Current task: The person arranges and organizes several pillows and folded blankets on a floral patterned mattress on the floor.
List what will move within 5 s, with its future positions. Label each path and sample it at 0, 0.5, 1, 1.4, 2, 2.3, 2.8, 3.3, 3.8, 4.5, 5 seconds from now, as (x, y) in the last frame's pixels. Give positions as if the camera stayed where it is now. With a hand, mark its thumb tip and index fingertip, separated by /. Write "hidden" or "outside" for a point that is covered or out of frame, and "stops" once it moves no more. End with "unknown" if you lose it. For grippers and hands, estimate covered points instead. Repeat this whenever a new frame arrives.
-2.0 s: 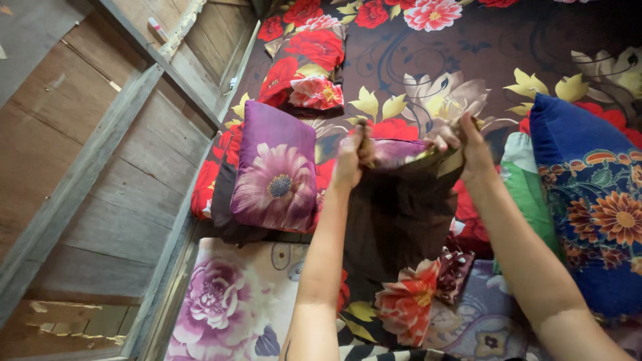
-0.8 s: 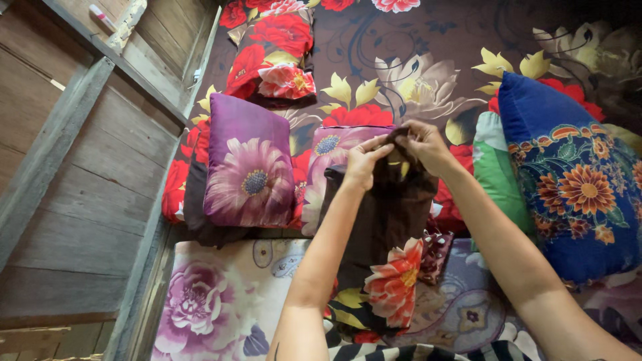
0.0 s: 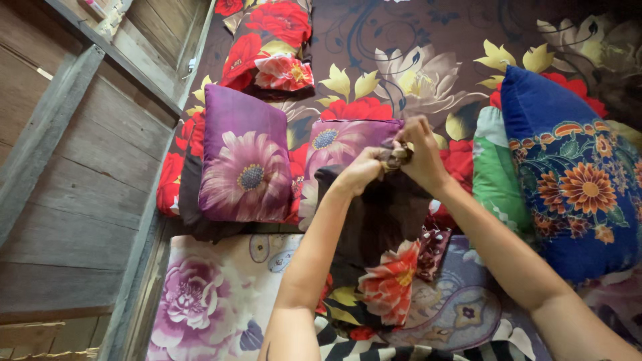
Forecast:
dark brown floral pillow: (373, 244) (376, 244) (376, 235) (379, 248) (380, 249) (379, 247) (383, 234) (380, 245) (378, 244) (379, 246) (379, 251)
left hand: (382, 166)/(395, 159) (379, 151)/(388, 155) (343, 123)/(345, 117) (393, 165)/(388, 168) (392, 177)/(382, 178) (388, 147)/(386, 154) (365, 120)/(369, 126) (389, 156)/(391, 148) (386, 147)/(385, 146) (396, 165)/(395, 160) (386, 175)/(396, 175)
right hand: (399, 149)/(401, 129) (391, 160)/(396, 169) (392, 187)/(401, 200) (400, 215)/(407, 218) (409, 220)/(417, 224) (413, 204)/(407, 210) (404, 184)/(401, 186) (404, 160)/(409, 148) (390, 166)/(401, 148) (407, 162)/(410, 152) (388, 172)/(397, 166)

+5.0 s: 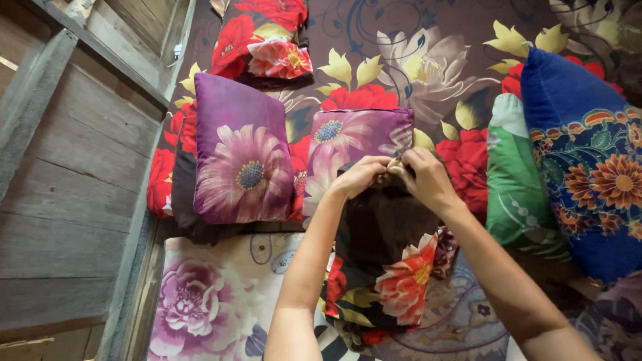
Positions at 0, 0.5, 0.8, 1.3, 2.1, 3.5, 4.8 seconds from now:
dark brown floral pillow: (384, 253) (382, 247) (385, 242) (388, 218) (381, 185) (268, 31) (268, 31)
purple pillow with large daisy print: (244, 151) (244, 151) (244, 151) (244, 151) (244, 151) (254, 150) (369, 148)
maroon spotted pillowcase: (445, 254) (445, 254) (445, 254) (445, 254) (445, 254) (445, 254) (429, 222)
left hand: (390, 171)/(399, 171) (375, 149)/(382, 146) (319, 163)/(319, 158) (354, 221)/(336, 212) (348, 220)/(333, 207) (254, 171)/(227, 168) (412, 217)/(401, 175)
right hand: (394, 169)/(404, 163) (404, 172)/(408, 175) (437, 191)/(438, 186) (441, 214)/(438, 226) (417, 192)/(417, 189) (394, 171)/(396, 167) (432, 198)/(426, 196)

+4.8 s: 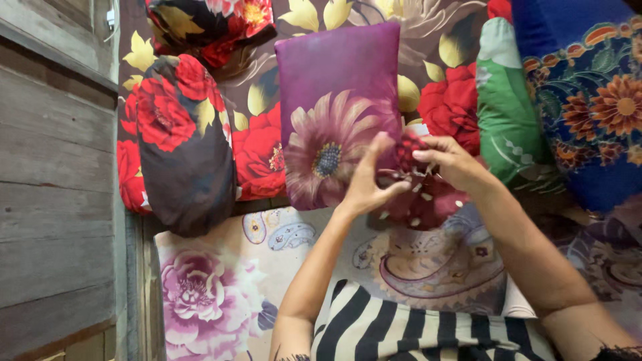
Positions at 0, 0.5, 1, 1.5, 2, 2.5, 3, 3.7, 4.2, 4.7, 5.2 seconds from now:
maroon spotted pillowcase: (421, 186) (444, 134) (484, 101) (360, 1) (320, 110) (312, 112) (311, 107) (299, 105) (304, 97) (303, 103) (327, 112)
green and white pillow: (510, 115) (510, 115) (510, 115) (487, 104) (550, 88) (440, 141) (429, 151) (456, 157) (440, 156) (459, 155) (488, 167)
left hand: (403, 183)/(383, 139) (406, 137)/(393, 101) (396, 87)/(420, 89) outside (361, 136)/(359, 128) (324, 104)/(322, 103) (328, 97)/(323, 93) (356, 108)/(345, 97) (350, 103)/(343, 93) (342, 111)/(342, 94) (411, 159)/(413, 136)
right hand: (420, 154)/(413, 153) (452, 65)/(436, 59) (531, 8)/(525, 1) (484, 119)/(505, 76) (570, 74)/(584, 51) (479, 172)/(457, 152) (401, 135)/(400, 86) (487, 118)/(473, 103) (492, 135)/(483, 107) (489, 86)/(480, 80) (553, 103)/(541, 100)

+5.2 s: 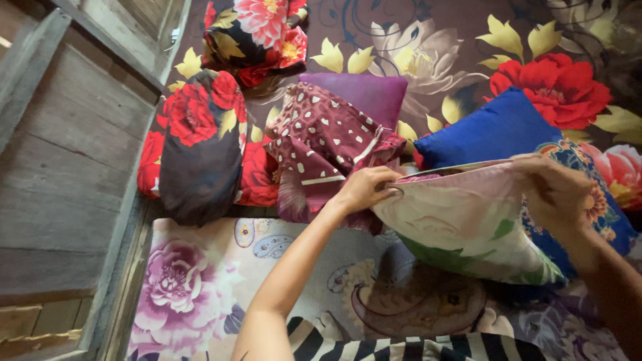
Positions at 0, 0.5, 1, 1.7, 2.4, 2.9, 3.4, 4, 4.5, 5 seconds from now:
maroon spotted pillowcase: (329, 138) (329, 138) (329, 138) (329, 138) (329, 138) (329, 138) (325, 131) (312, 128) (322, 135) (329, 125)
green and white pillow: (463, 219) (465, 207) (467, 226) (428, 201) (423, 215) (415, 220) (460, 239) (400, 222) (396, 220) (389, 212)
left hand: (396, 196)/(402, 176) (393, 176)/(391, 162) (368, 169)/(376, 156) (358, 162)/(366, 169) (414, 201)/(400, 170) (400, 194)/(406, 184) (364, 126)/(362, 122) (363, 126)/(361, 126) (410, 168)/(404, 168) (319, 165)/(316, 162)
right hand: (523, 174)/(512, 169) (543, 164)/(535, 164) (552, 195)/(542, 193) (511, 142)/(510, 135) (434, 195)/(428, 184) (442, 217)/(442, 185) (486, 218)/(499, 187) (388, 185)/(384, 165) (375, 162)/(373, 159) (396, 144)/(387, 148)

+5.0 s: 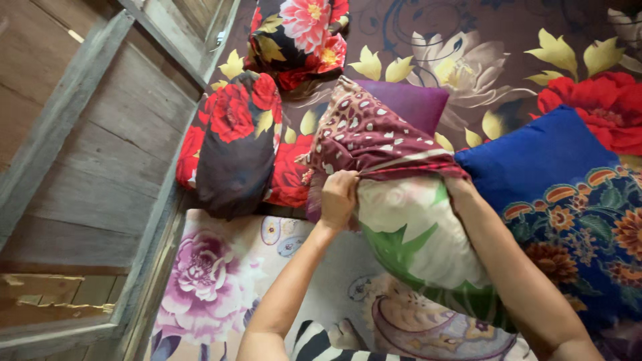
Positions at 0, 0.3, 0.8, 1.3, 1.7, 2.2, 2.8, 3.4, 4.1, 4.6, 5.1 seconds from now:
maroon spotted pillowcase: (373, 140) (373, 132) (375, 114) (356, 134) (367, 131) (391, 130) (369, 130) (361, 112) (404, 124) (558, 160) (562, 179)
green and white pillow: (421, 236) (412, 224) (409, 211) (389, 228) (400, 216) (414, 221) (396, 209) (392, 196) (431, 208) (516, 252) (526, 260)
left hand: (358, 179)/(356, 175) (332, 193)/(336, 192) (383, 158)/(363, 128) (418, 185)/(418, 178) (372, 178)/(372, 164) (371, 188)/(368, 176) (335, 183)/(328, 163) (379, 142)/(374, 133) (491, 161)/(483, 152) (523, 181)/(530, 174) (513, 212)/(532, 193)
right hand: (436, 167)/(426, 170) (445, 139)/(435, 140) (432, 129)/(427, 125) (380, 170)/(381, 160) (390, 150)/(392, 140) (451, 171)/(450, 157) (420, 170)/(422, 153) (424, 145)/(426, 138) (442, 175)/(467, 148) (560, 222)/(560, 215) (587, 239)/(573, 230)

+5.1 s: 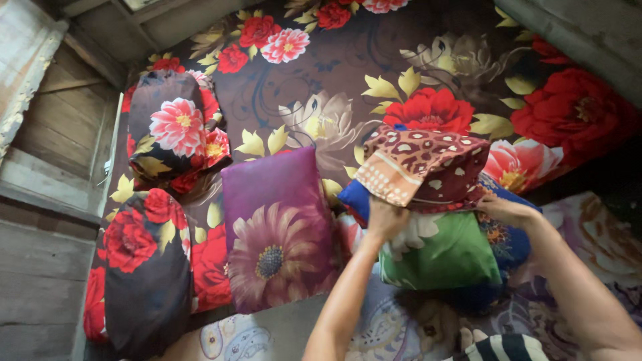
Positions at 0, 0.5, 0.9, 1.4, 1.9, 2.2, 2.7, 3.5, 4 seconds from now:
maroon spotted pillowcase: (423, 168) (424, 159) (427, 168) (449, 153) (468, 151) (456, 144) (413, 146) (413, 94) (378, 152)
green and white pillow: (438, 241) (433, 230) (435, 246) (442, 240) (449, 237) (459, 227) (440, 217) (456, 196) (438, 199)
left hand: (406, 208)/(410, 187) (397, 191)/(393, 181) (388, 194)/(376, 180) (414, 183)/(413, 175) (426, 185)/(422, 175) (450, 207)/(448, 194) (398, 232)/(389, 201) (412, 203)/(397, 188) (368, 199)/(361, 192)
right hand: (470, 204)/(460, 202) (476, 193)/(478, 178) (427, 226)/(424, 216) (420, 186)/(421, 179) (442, 167)/(434, 163) (446, 133)/(444, 128) (409, 199)/(406, 190) (478, 168)/(472, 130) (392, 227)/(384, 194)

